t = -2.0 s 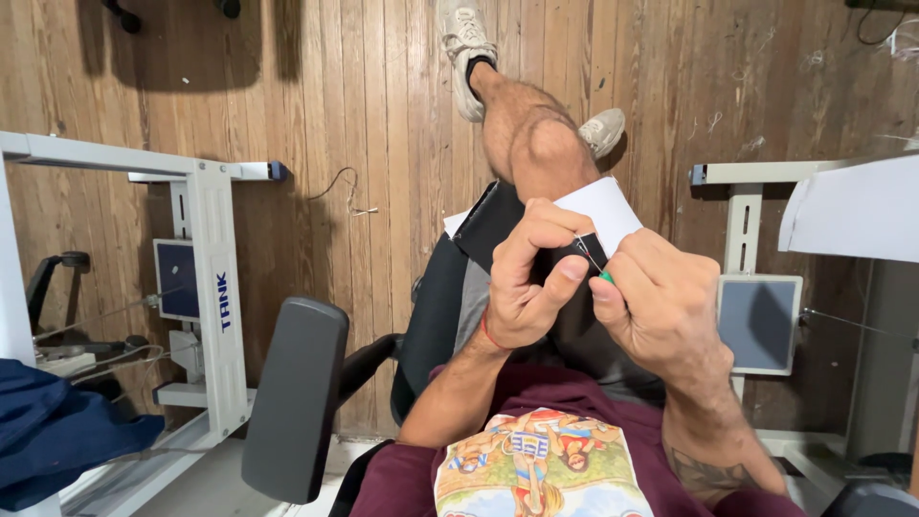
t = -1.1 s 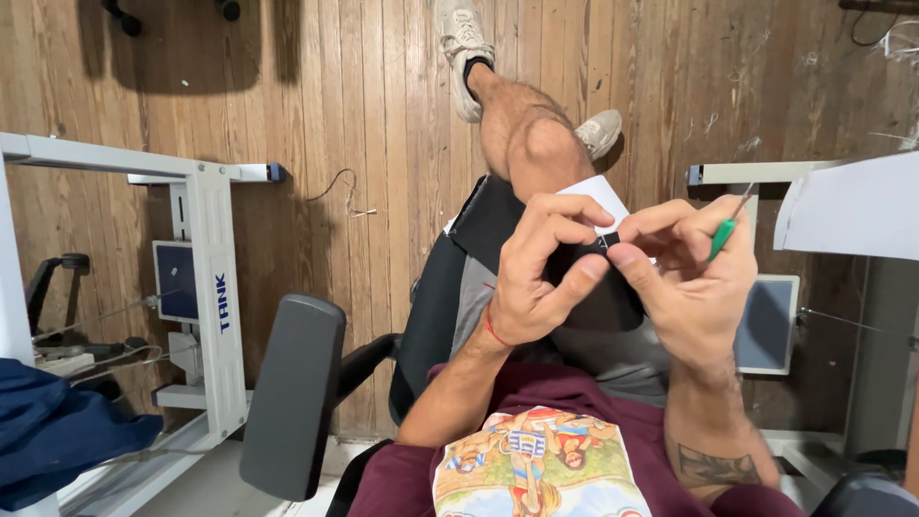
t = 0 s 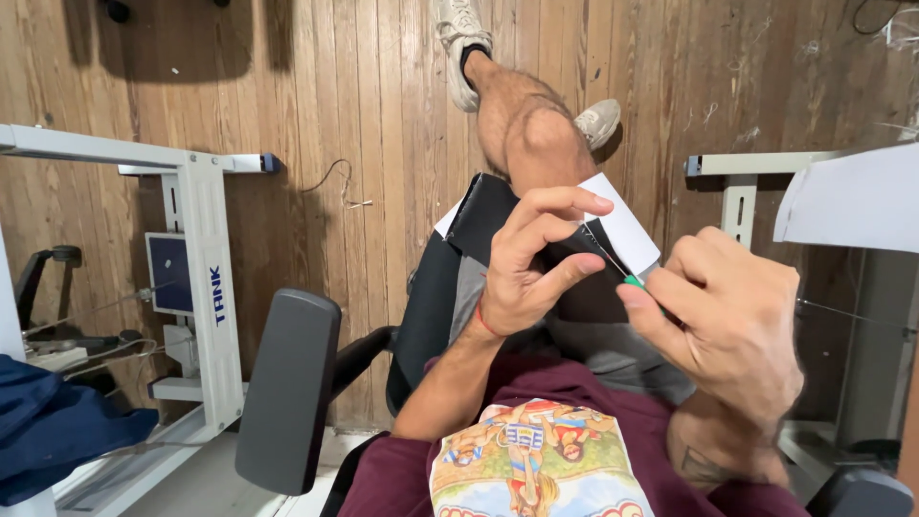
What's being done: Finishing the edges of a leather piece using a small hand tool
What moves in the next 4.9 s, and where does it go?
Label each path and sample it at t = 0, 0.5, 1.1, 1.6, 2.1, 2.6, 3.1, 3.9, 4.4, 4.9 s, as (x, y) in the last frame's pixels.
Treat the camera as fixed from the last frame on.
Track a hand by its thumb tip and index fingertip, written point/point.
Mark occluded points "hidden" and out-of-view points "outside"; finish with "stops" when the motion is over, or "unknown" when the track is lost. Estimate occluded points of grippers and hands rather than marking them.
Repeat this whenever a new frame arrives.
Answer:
left hand: (599, 260)/(578, 255) (596, 260)/(589, 247) (591, 247)/(584, 236) (594, 328)/(552, 309) (586, 318)/(554, 303) (597, 321)/(575, 304) (603, 321)/(580, 305) (589, 316)/(559, 297) (583, 308)/(566, 292) (592, 298)/(560, 292)
right hand: (624, 280)/(662, 302) (622, 273)/(656, 294) (683, 260)/(664, 275) (610, 289)/(670, 244) (687, 349)/(678, 335) (658, 343)/(688, 354) (657, 346)/(696, 358) (639, 337)/(651, 334) (631, 328)/(632, 317) (631, 316)/(632, 303)

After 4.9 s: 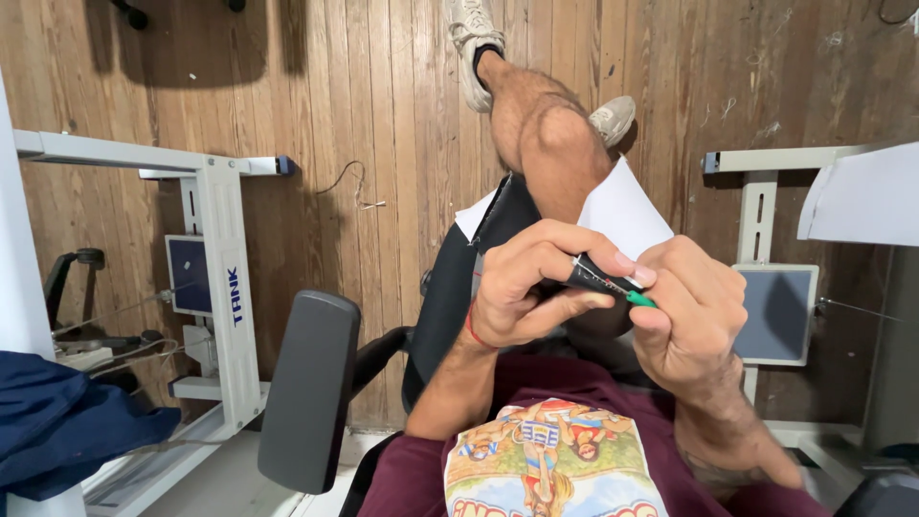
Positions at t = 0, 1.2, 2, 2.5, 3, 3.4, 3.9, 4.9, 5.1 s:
left hand: (607, 299)/(574, 293) (616, 286)/(594, 281) (620, 304)/(578, 289) (618, 305)/(574, 290) (618, 298)/(582, 284) (629, 294)/(611, 281) (637, 287)/(606, 281) (638, 285)/(610, 265) (638, 278)/(599, 270)
right hand: (648, 317)/(648, 304) (637, 259)/(691, 228) (661, 308)/(681, 305) (644, 311)/(665, 300) (646, 304)/(657, 293) (640, 304)/(654, 300) (663, 298)/(653, 295) (648, 255)/(730, 253) (638, 251)/(733, 246)

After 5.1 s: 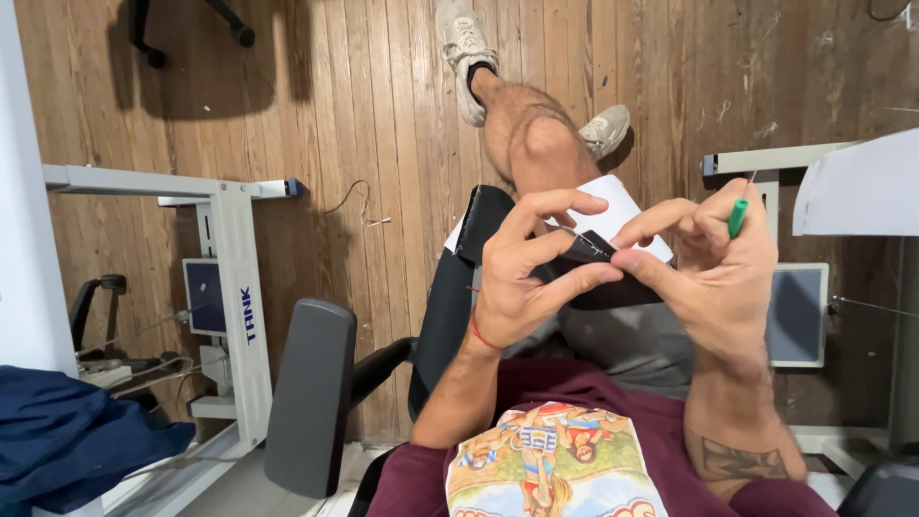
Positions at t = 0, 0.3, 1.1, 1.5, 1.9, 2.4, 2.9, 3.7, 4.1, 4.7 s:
left hand: (617, 276)/(581, 269) (608, 272)/(582, 263) (603, 276)/(601, 255) (596, 289)/(589, 269) (600, 293)/(598, 273) (598, 295)/(596, 269) (596, 301)/(590, 268) (600, 296)/(596, 265) (600, 296)/(600, 263) (582, 278)/(577, 253)
right hand: (620, 251)/(709, 241) (615, 242)/(691, 218) (614, 246)/(690, 226) (623, 248)/(684, 236) (655, 316)/(681, 309) (651, 314)/(663, 299) (625, 319)/(650, 300) (620, 323)/(630, 288) (620, 319)/(631, 292) (595, 306)/(609, 293)

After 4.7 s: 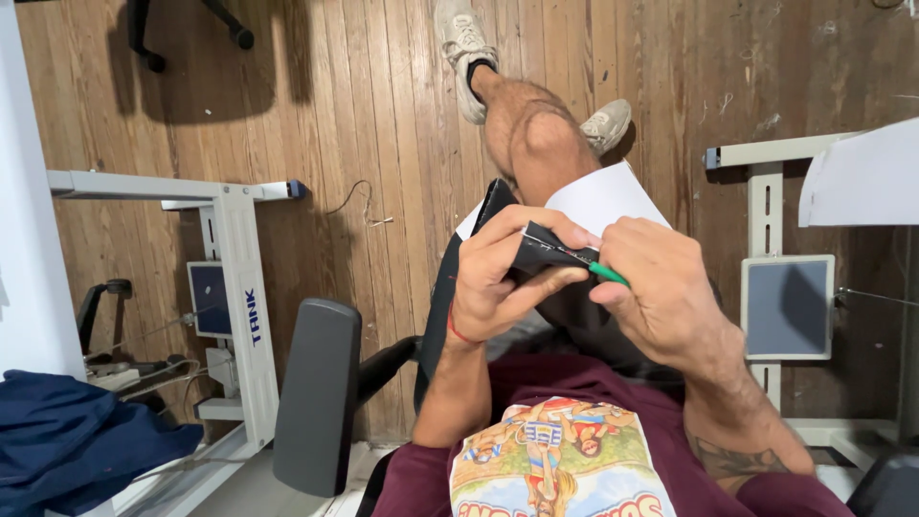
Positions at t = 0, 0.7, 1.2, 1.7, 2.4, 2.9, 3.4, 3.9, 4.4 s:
left hand: (585, 273)/(580, 249) (598, 272)/(588, 248) (613, 270)/(602, 256) (602, 282)/(591, 258) (614, 304)/(608, 271) (601, 306)/(597, 269) (598, 298)/(589, 263) (604, 293)/(593, 260) (601, 269)/(590, 255)
right hand: (598, 301)/(613, 288) (652, 244)/(659, 262) (614, 238)/(696, 229) (688, 235)/(690, 232) (655, 317)/(683, 322) (634, 316)/(648, 305) (616, 314)/(616, 280) (670, 258)/(656, 279) (612, 250)/(700, 263)

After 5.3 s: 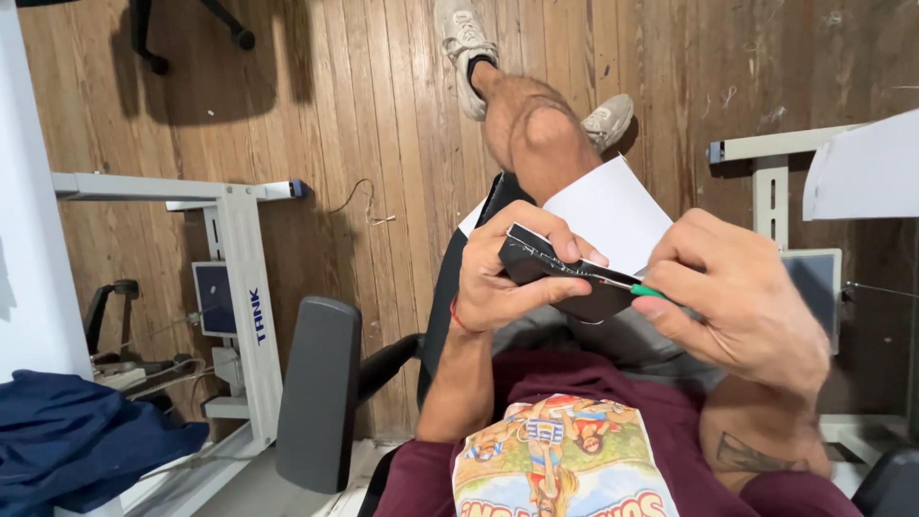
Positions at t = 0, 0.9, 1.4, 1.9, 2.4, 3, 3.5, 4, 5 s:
left hand: (589, 287)/(572, 259) (590, 286)/(569, 240) (600, 276)/(596, 245) (607, 262)/(593, 251) (596, 265)/(589, 223) (582, 265)/(568, 227) (582, 272)/(572, 233) (573, 252)/(558, 220) (612, 284)/(580, 211)
right hand: (641, 302)/(659, 294) (615, 302)/(648, 296) (646, 271)/(631, 273) (607, 239)/(682, 255) (594, 239)/(664, 203) (631, 297)/(669, 293) (632, 290)/(660, 284) (614, 271)/(632, 265) (605, 246)/(701, 249)

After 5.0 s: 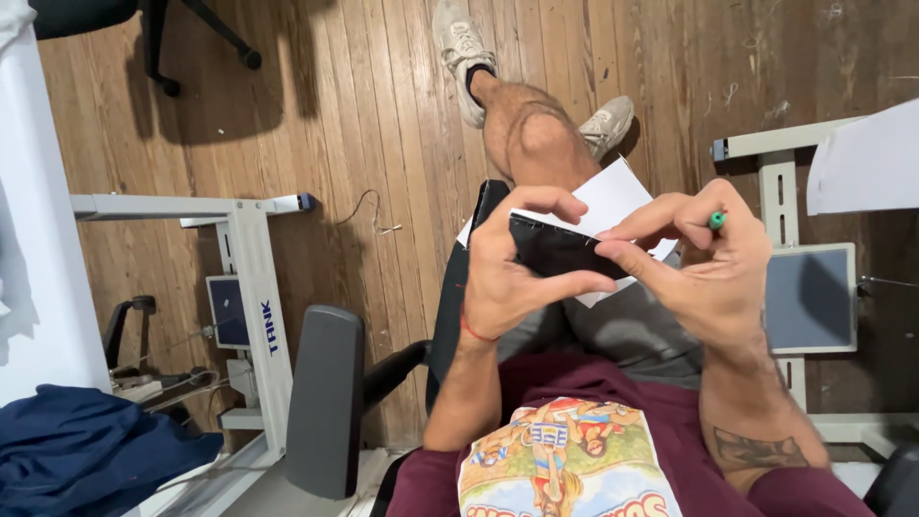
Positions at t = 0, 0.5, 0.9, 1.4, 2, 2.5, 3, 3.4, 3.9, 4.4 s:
left hand: (610, 285)/(576, 214) (599, 276)/(595, 230) (581, 271)/(565, 241) (581, 281)/(566, 242) (572, 283)/(558, 240) (581, 286)/(565, 241) (607, 287)/(566, 201) (600, 262)/(588, 215) (596, 277)/(590, 241) (588, 254)/(571, 223)
right hand: (602, 248)/(696, 247) (605, 246)/(678, 207) (663, 237)/(671, 228) (636, 295)/(684, 308) (618, 291)/(654, 293) (612, 283)/(639, 279) (608, 260)/(710, 264) (605, 237)/(677, 216) (611, 249)/(677, 215) (635, 287)/(679, 308)

